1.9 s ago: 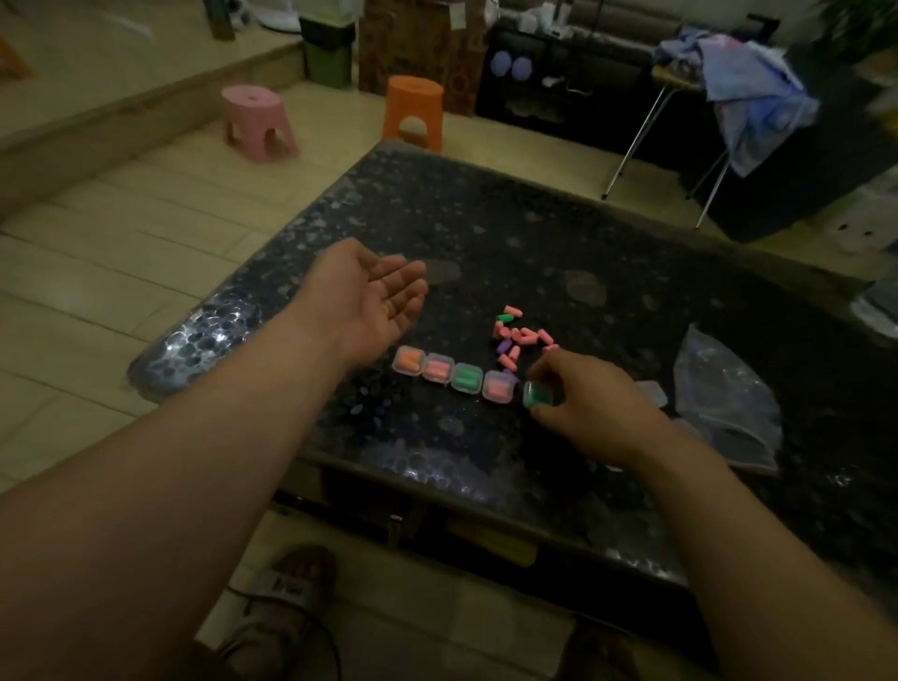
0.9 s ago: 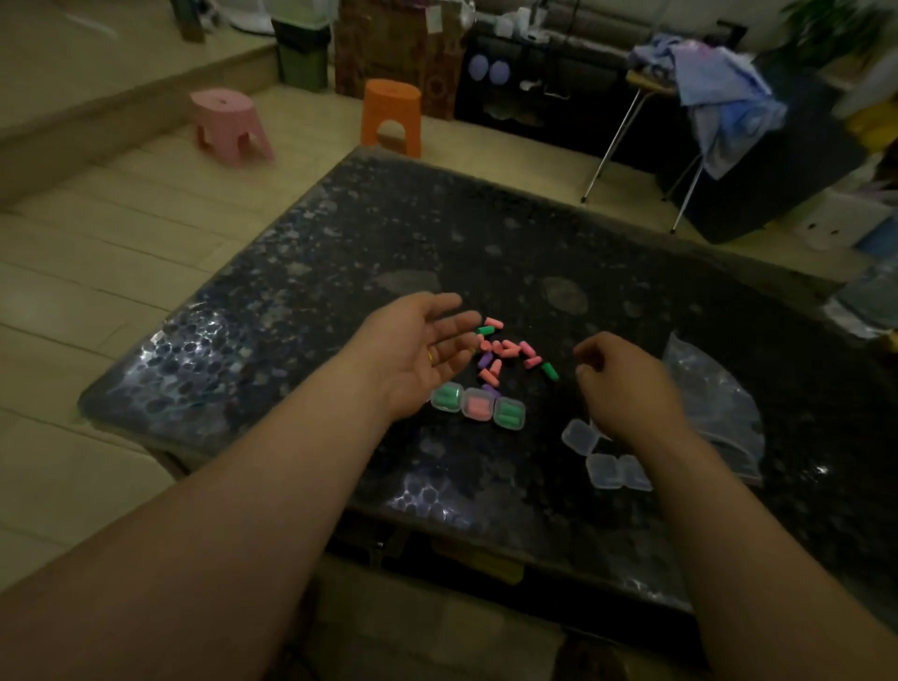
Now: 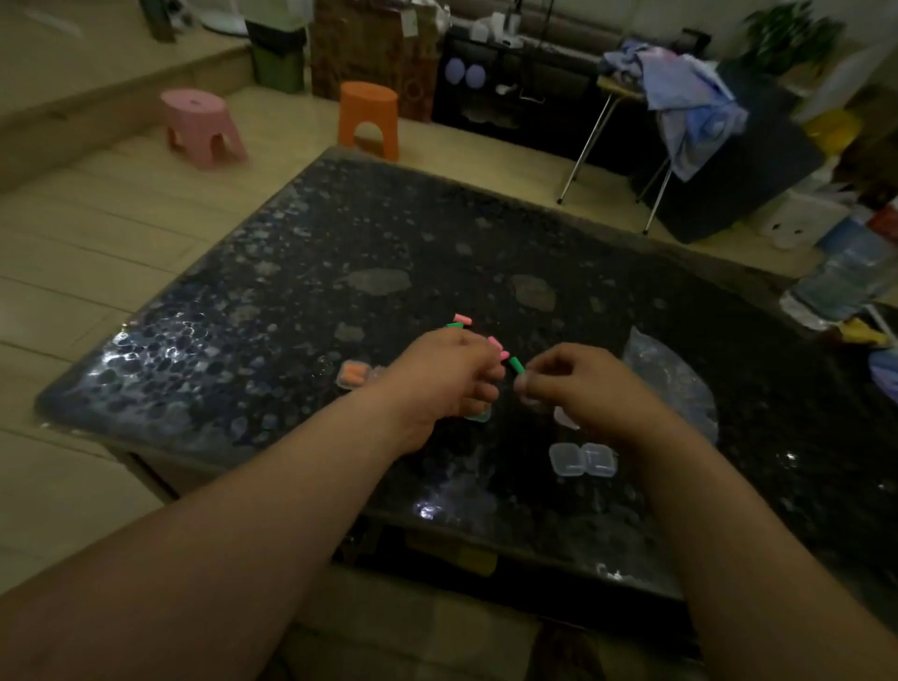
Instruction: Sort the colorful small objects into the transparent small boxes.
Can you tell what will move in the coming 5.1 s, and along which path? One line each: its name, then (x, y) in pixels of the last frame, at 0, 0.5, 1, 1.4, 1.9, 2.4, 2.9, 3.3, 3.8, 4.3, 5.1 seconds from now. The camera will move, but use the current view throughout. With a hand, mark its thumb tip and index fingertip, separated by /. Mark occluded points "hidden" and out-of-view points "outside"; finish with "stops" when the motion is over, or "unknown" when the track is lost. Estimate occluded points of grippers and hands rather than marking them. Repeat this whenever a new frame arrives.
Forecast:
small clear hinged box: (526, 388) (513, 364) (509, 347) (509, 363) (505, 366) (461, 408) (404, 350) (416, 354) (446, 364) (444, 358) (432, 362)
pink earplug: (500, 358) (500, 358) (500, 358) (500, 358) (500, 358) (500, 358) (500, 358) (505, 354) (473, 333) (443, 356) (433, 359)
left hand: (499, 356)/(506, 358) (522, 364)/(515, 362) (497, 337)/(510, 357) (515, 367)/(509, 357) (500, 366)/(502, 360) (477, 367)/(491, 410) (398, 307)/(433, 326) (407, 312)/(446, 334) (444, 323)/(482, 343) (436, 318)/(481, 334) (431, 324)/(466, 348)
right hand: (512, 381)/(524, 375) (520, 346)/(510, 363) (510, 336)/(509, 323) (510, 358)/(510, 355) (529, 354)/(511, 352) (485, 353)/(463, 364) (510, 365)/(511, 347) (503, 354)/(508, 340) (485, 328)/(478, 324) (445, 353)/(448, 345) (500, 344)/(499, 342)

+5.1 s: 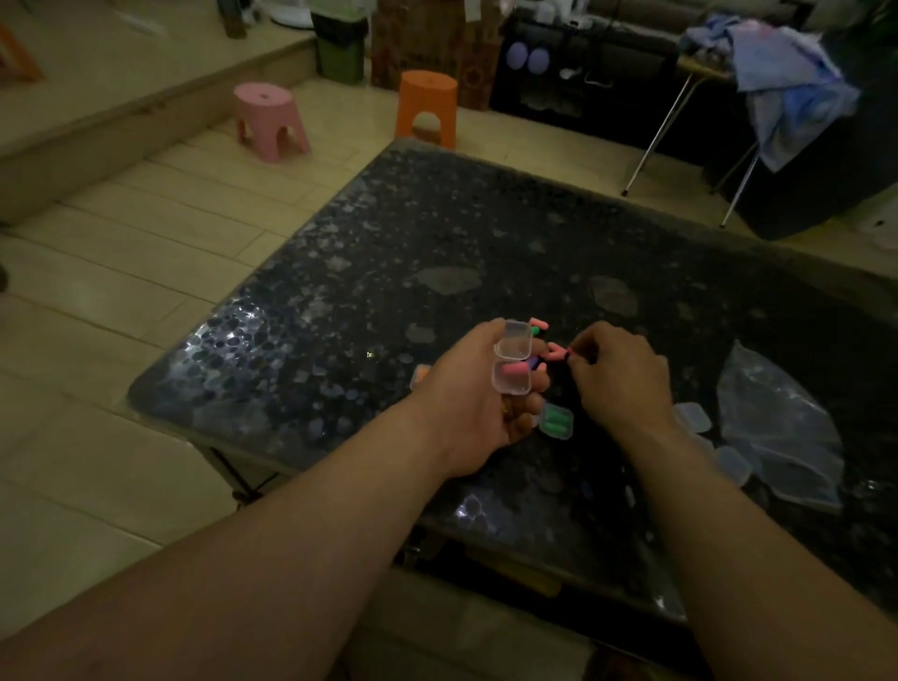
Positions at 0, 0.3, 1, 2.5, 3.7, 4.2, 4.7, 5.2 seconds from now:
small clear hinged box: (512, 371) (521, 371) (523, 359) (541, 361) (589, 430) stops
small clear hinged box: (665, 441) (665, 441) (665, 441) (665, 441) (665, 441) (665, 441) (651, 413) (621, 394)
pink earplug: (515, 368) (523, 368) hidden (537, 357) (588, 425) stops
pink earplug: (568, 351) (580, 334) (524, 368) (540, 365) (587, 435) stops
left hand: (516, 331)/(552, 358) (526, 330)/(566, 360) (518, 321)/(562, 340) (535, 348)/(558, 358) (468, 301)/(493, 308) (527, 329)/(548, 335) (571, 359)/(575, 362) (624, 397)/(622, 377)
right hand: (580, 352)/(578, 349) (583, 334)/(585, 325) (524, 379)/(529, 371) (533, 381)/(538, 361) (578, 434)/(576, 399) (725, 378)/(723, 359) (632, 406)/(634, 386) (621, 366)/(599, 379)

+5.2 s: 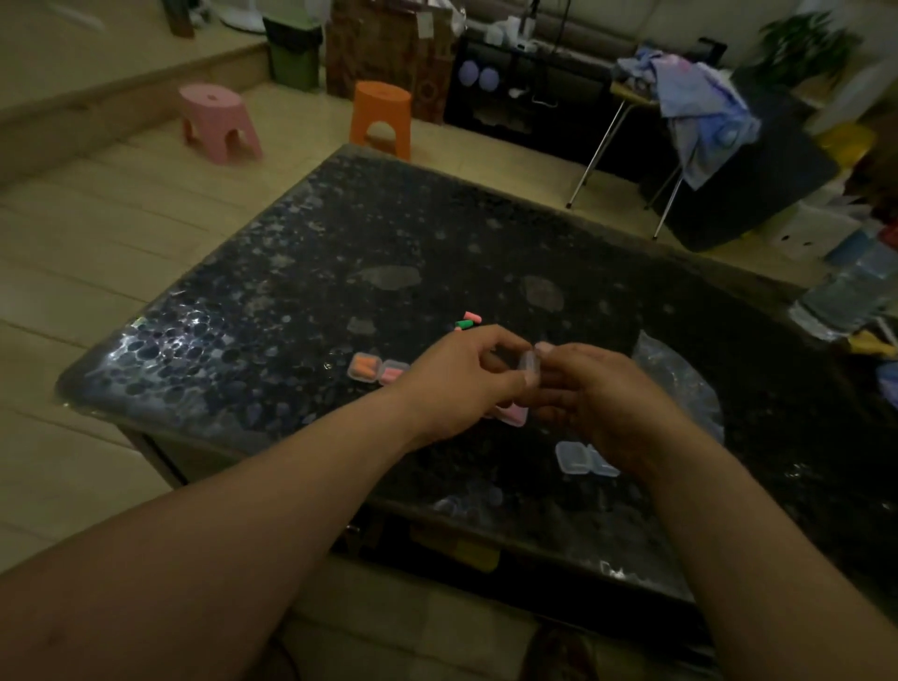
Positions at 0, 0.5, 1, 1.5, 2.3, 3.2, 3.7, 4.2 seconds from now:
small clear hinged box: (529, 369) (502, 353) (512, 349) (512, 362) (474, 393) (416, 340) (444, 345) (448, 346)
salmon earplug: hidden hidden hidden hidden hidden hidden (485, 315) (443, 341)
left hand: (535, 374)/(535, 358) (510, 338)/(513, 359) (514, 368)/(517, 363) (516, 376)/(514, 373) (493, 364)/(510, 395) (415, 301)/(444, 322) (452, 311)/(475, 332) (442, 312)/(484, 330)
right hand: (535, 349)/(519, 361) (514, 374)/(508, 340) (515, 346)/(516, 336) (514, 359)/(513, 354) (495, 343)/(476, 345) (473, 358)/(481, 357) (494, 311)/(496, 308) (445, 338)/(452, 337)

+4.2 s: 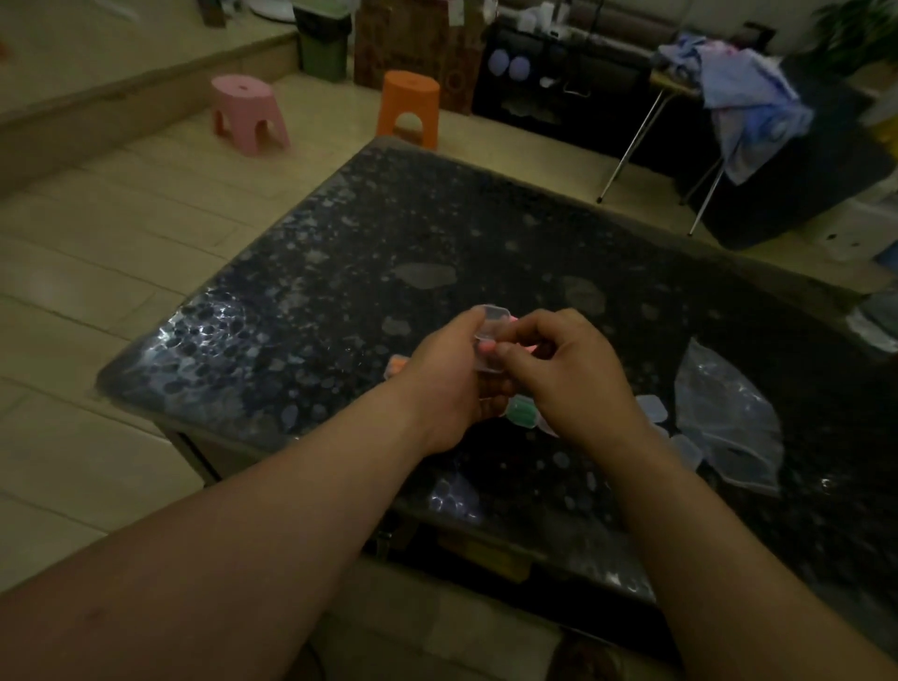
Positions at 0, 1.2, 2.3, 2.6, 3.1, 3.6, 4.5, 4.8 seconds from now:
small clear hinged box: (490, 351) (483, 349) (494, 354) (496, 355) (490, 340) (484, 347) (430, 383) (387, 401)
salmon earplug: (488, 347) (482, 355) (490, 361) (492, 365) hidden hidden (430, 386) (386, 404)
salmon earplug: hidden (537, 330) (492, 350) (494, 354) hidden hidden (431, 379) (386, 397)
left hand: (485, 315)/(527, 334) (484, 312)/(513, 335) (493, 314)/(529, 336) (482, 307)/(527, 329) (485, 305)/(524, 339) (481, 311)/(519, 345) (364, 273)/(402, 305) (354, 271)/(394, 300)
right hand: (489, 343)/(497, 342) (538, 335)/(548, 327) (515, 334)/(512, 328) (481, 388)/(498, 300) (490, 363)/(491, 343) (488, 357)/(491, 347) (419, 396)/(425, 372) (377, 401)/(384, 392)

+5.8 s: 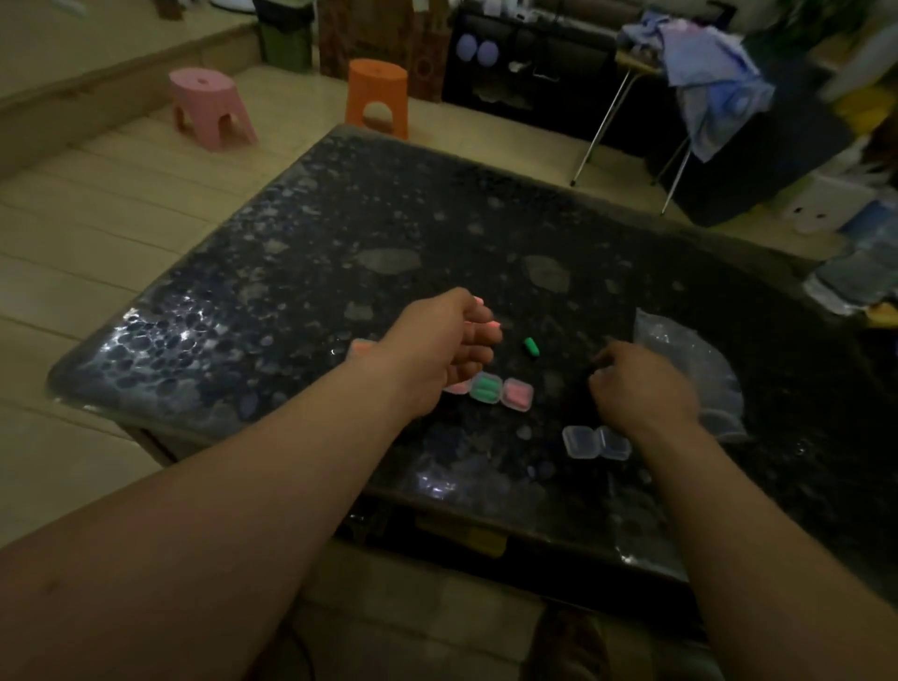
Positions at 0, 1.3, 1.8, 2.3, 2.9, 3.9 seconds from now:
small clear hinged box: hidden (497, 334) (503, 341) (434, 335) (422, 321) (450, 333)
green earplug: (532, 345) (532, 345) (532, 345) (532, 345) (529, 344) (446, 334)
left hand: (477, 313)/(493, 322) (508, 357)/(494, 341) (489, 353)/(503, 338) (450, 297)/(472, 328) (438, 285)/(463, 304) (448, 307)/(482, 317)
right hand: (605, 368)/(605, 366) (498, 333)/(498, 335) (535, 320)/(513, 314) (514, 286)/(495, 286) (533, 344)/(539, 341) (455, 335)/(454, 327)

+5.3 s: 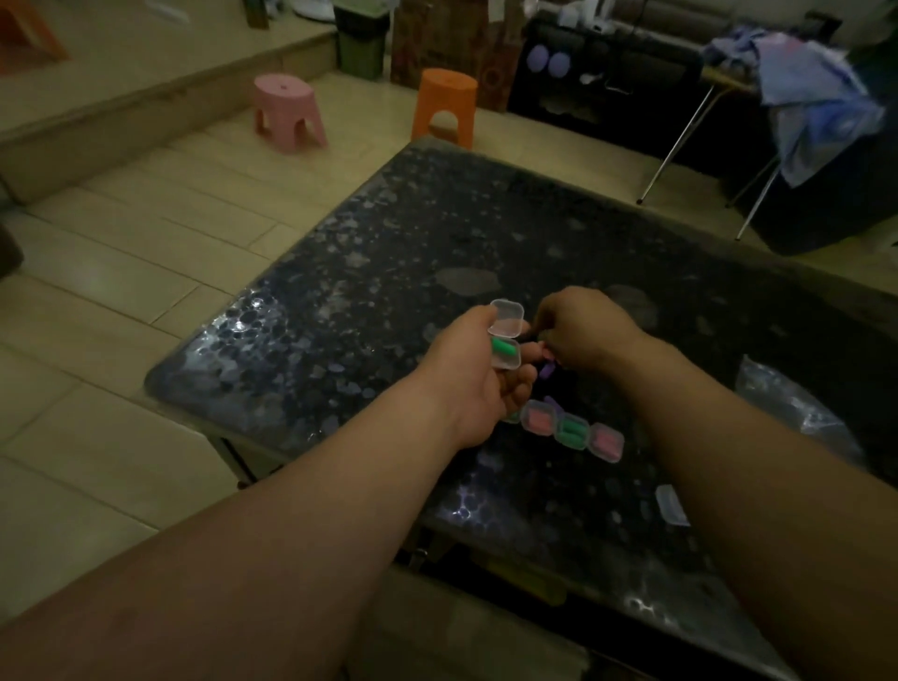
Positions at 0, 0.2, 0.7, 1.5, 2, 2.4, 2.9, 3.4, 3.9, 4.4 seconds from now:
small clear hinged box: (505, 347) (520, 347) (571, 370) (577, 371) (585, 379) (590, 382) (595, 387) (582, 385) (572, 388) (584, 395)
green earplug: (504, 347) (519, 346) (568, 373) (572, 378) (577, 389) (584, 391) (591, 399) (580, 396) (570, 392) (583, 398)
green earplug: hidden hidden (614, 370) (582, 370) (577, 378) (585, 380) (592, 387) (575, 380) (568, 383) (583, 389)
left hand: (495, 316)/(530, 334) (511, 316)/(546, 333) (577, 340)/(603, 360) (579, 340)/(601, 361) (606, 360)/(616, 370) (596, 364)/(610, 375) (599, 364)/(618, 372) (587, 319)/(634, 372) (587, 380)/(632, 376) (595, 374)/(620, 378)
right hand: (544, 337)/(536, 332) (580, 292)/(570, 276) (636, 363)/(626, 347) (611, 368)/(603, 361) (604, 368)/(595, 369) (616, 355)/(618, 350) (623, 356)/(612, 353) (630, 345)/(605, 351) (580, 396)/(581, 370) (578, 408)/(585, 373)

